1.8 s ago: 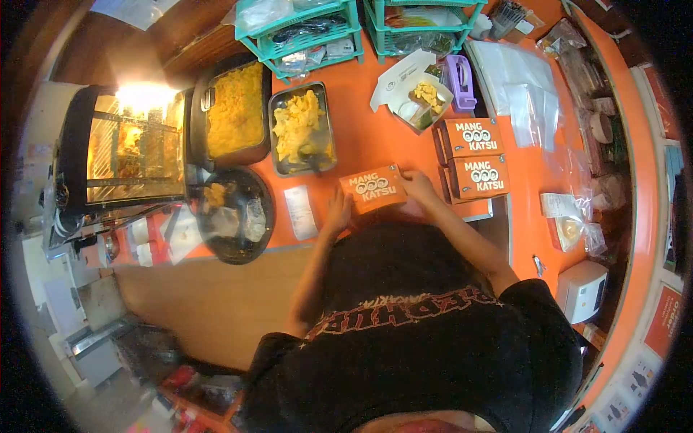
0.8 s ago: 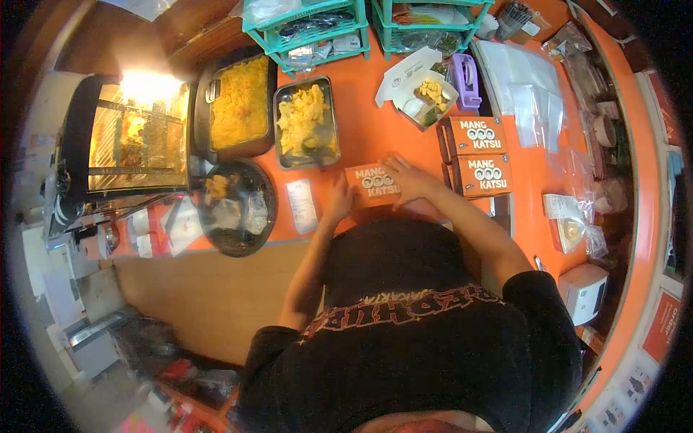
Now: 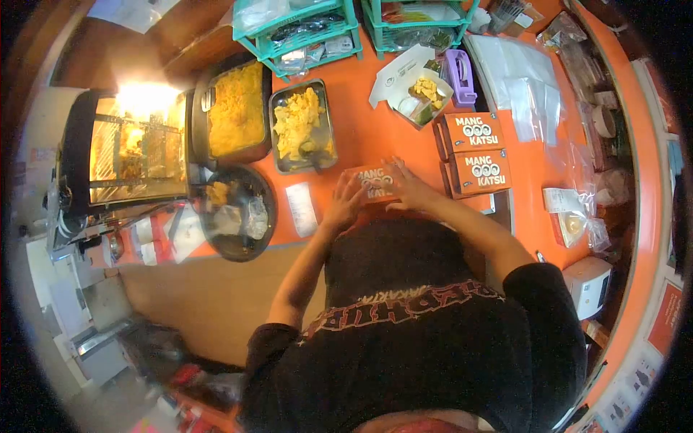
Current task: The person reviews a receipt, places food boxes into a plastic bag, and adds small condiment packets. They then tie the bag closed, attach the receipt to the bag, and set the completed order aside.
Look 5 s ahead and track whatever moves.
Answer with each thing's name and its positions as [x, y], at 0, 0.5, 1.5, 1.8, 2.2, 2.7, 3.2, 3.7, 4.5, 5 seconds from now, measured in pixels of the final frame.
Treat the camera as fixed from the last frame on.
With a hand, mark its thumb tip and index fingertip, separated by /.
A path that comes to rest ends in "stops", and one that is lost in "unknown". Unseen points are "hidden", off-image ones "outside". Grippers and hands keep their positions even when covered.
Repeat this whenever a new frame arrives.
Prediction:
orange Mang Katsu food box: [376, 184] [391, 195] [371, 199] stops
orange Mang Katsu food box: [420, 97] [422, 95] [390, 117] [385, 126] [382, 137] stops
left hand: [364, 203]/[367, 187] [423, 144]/[419, 137] [355, 125]/[356, 119] [354, 136]/[356, 133] [350, 154]/[357, 150] [352, 146]/[350, 140] [348, 152]/[343, 143] [358, 162]/[352, 135] [364, 153]/[353, 135] [365, 160]/[362, 136]
right hand: [391, 200]/[372, 181] [394, 199]/[390, 178] [400, 147]/[401, 135] [396, 153]/[397, 152] [397, 166]/[395, 162] [388, 160]/[391, 155] [411, 133]/[415, 124] [415, 129]/[406, 134] [398, 136]/[402, 122] [400, 152]/[383, 124]

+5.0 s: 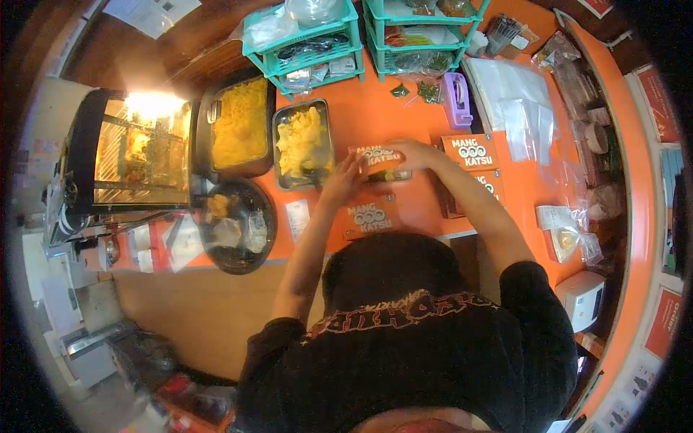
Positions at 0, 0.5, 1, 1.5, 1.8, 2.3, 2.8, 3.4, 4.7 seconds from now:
orange Mang Katsu food box: [380, 161] [380, 158] [379, 159] [377, 161] [377, 161] [373, 163] [371, 197] [371, 182] [391, 151]
bunch of small clear plastic bags: [528, 129] [528, 129] [528, 129] [528, 129] [528, 129] [528, 129] [528, 129] [528, 129] [544, 102]
left hand: [364, 180]/[362, 156] [364, 173]/[357, 155] [364, 182]/[358, 159] [358, 185]/[357, 159] [354, 181]/[357, 158] [353, 184]/[357, 165] [349, 224]/[351, 211] [358, 185]/[355, 184] [363, 233]/[367, 240]
right hand: [398, 172]/[383, 145] [409, 153]/[407, 148] [404, 150]/[402, 157] [399, 157]/[400, 147] [394, 176]/[375, 148] [385, 184]/[370, 155] [386, 215]/[372, 186] [403, 188]/[388, 175] [552, 79]/[552, 73]

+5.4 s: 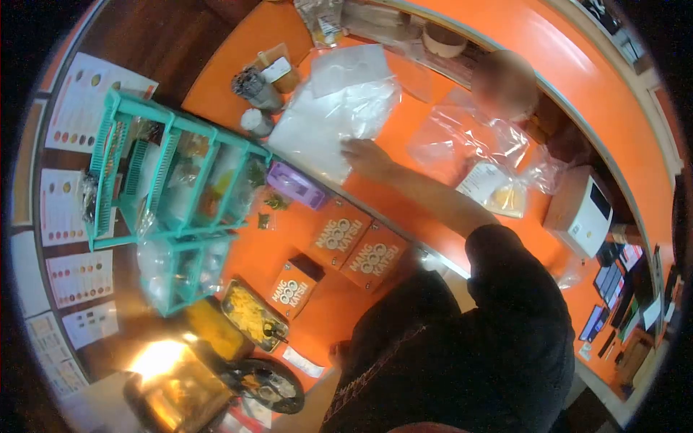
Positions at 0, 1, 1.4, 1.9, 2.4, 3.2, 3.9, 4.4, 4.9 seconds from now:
large clear plastic bag: [463, 132] [473, 110] [336, 281] [294, 392] [302, 410] outside [534, 401] [554, 381] [552, 371]
left hand: [337, 341]/[344, 342] [335, 315]/[326, 308] [295, 305]/[286, 296] outside outside outside [522, 413]/[519, 413] [554, 379]/[551, 378] [554, 374]/[549, 374]
right hand: [354, 162]/[345, 150] [469, 101]/[470, 84] [377, 256]/[375, 205] [338, 310]/[331, 325] [316, 360]/[309, 366] outside [532, 405]/[533, 398] [556, 382]/[558, 378] [552, 376]/[556, 368]

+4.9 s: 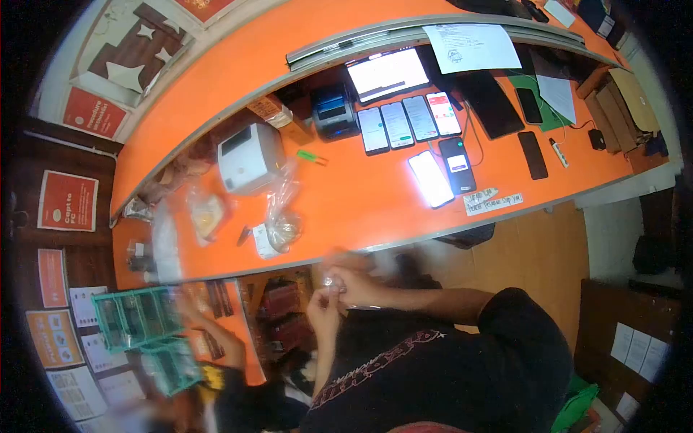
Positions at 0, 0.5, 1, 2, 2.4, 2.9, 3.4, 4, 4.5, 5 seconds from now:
large clear plastic bag: [338, 287] [332, 291] [288, 281] [297, 326] [259, 363] [229, 377] [231, 359] [236, 355] [228, 357] [223, 352]
left hand: [337, 289]/[337, 293] [262, 329]/[262, 323] [249, 305]/[240, 293] [297, 411]/[313, 396] [268, 406]/[272, 395] [241, 417]/[239, 407] [232, 382]/[229, 384] [235, 356]/[231, 351] [222, 356]/[215, 350] [209, 349]/[191, 339]
right hand: [333, 294]/[334, 282] [398, 227]/[411, 229] [300, 214]/[301, 207] [305, 234]/[297, 231] [223, 290]/[235, 298] [198, 321]/[206, 328] [236, 351]/[237, 351] [238, 340]/[225, 346] [234, 347]/[224, 344] [234, 360]/[235, 357]

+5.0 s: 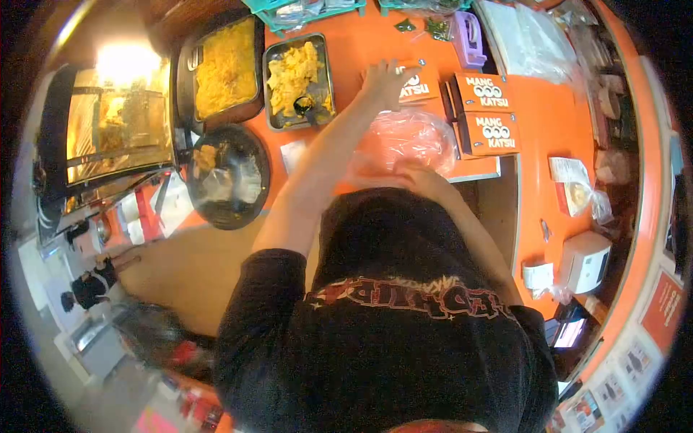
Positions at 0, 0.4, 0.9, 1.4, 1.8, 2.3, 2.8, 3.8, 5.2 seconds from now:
orange Mang Katsu food box: hidden [393, 86] [393, 86] [393, 86] [397, 87] [404, 149] [409, 132] hidden hidden
orange Mang Katsu food box: [405, 83] [391, 150] [369, 146] [368, 147] [383, 147] [383, 147] [383, 147] hidden hidden
orange Mang Katsu food box: [484, 93] [484, 93] [484, 93] [484, 93] [484, 93] [484, 93] [484, 93] [494, 95] [417, 151]
large clear plastic bag: [403, 146] [396, 147] [385, 149] [391, 150] [409, 146] [388, 152] [395, 143] [395, 140] [398, 150]
left hand: [397, 105]/[418, 69] [398, 166]/[387, 115] [392, 157]/[356, 131] [387, 153]/[344, 138] [396, 103]/[408, 67] [416, 147]/[401, 126] [434, 132]/[393, 125] [490, 111]/[499, 84] [476, 105]/[485, 68]
right hand: [400, 181]/[399, 172] [421, 157]/[421, 151] [402, 152]/[415, 140] [412, 134]/[415, 136] [437, 143]/[445, 126] [425, 127]/[429, 126] [439, 124]/[443, 121] [428, 122]/[428, 113] [421, 135]/[430, 124]

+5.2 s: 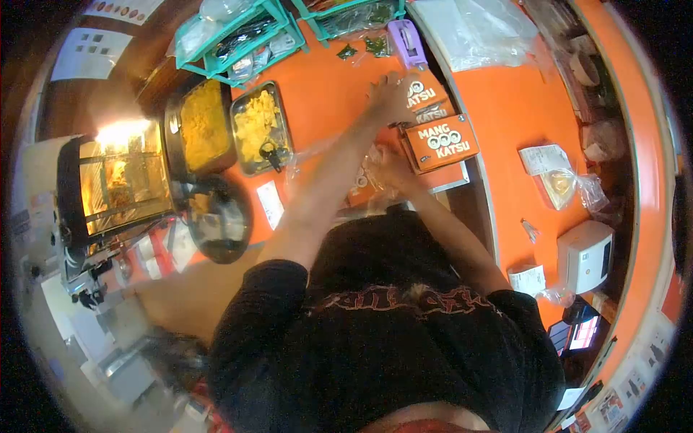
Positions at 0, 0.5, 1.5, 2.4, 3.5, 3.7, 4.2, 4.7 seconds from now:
orange Mang Katsu food box: [412, 93] [310, 184] [313, 173] [313, 173] [313, 173] [313, 173] hidden hidden
orange Mang Katsu food box: [442, 142] [442, 142] [345, 156] [353, 162] [361, 169] stops
orange Mang Katsu food box: [429, 111] [429, 111] [429, 111] [429, 111] [429, 111] [429, 111] [429, 111] [407, 102]
large clear plastic bag: [346, 179] [338, 172] [356, 168] [346, 160] [327, 162] [331, 161] [367, 161] [385, 165]
left hand: [412, 116]/[413, 76] [330, 180]/[295, 170] [367, 156]/[332, 131] [361, 166]/[339, 143] [268, 184]/[267, 197] [263, 194]/[257, 202] [397, 101]/[391, 85] [393, 132]/[400, 90]
right hand: [364, 161]/[377, 146] [360, 140]/[369, 129] [381, 132]/[370, 142] [369, 130]/[367, 130] [366, 122]/[360, 131] [385, 119]/[378, 123] [402, 220]/[379, 193] [421, 221]/[412, 191]

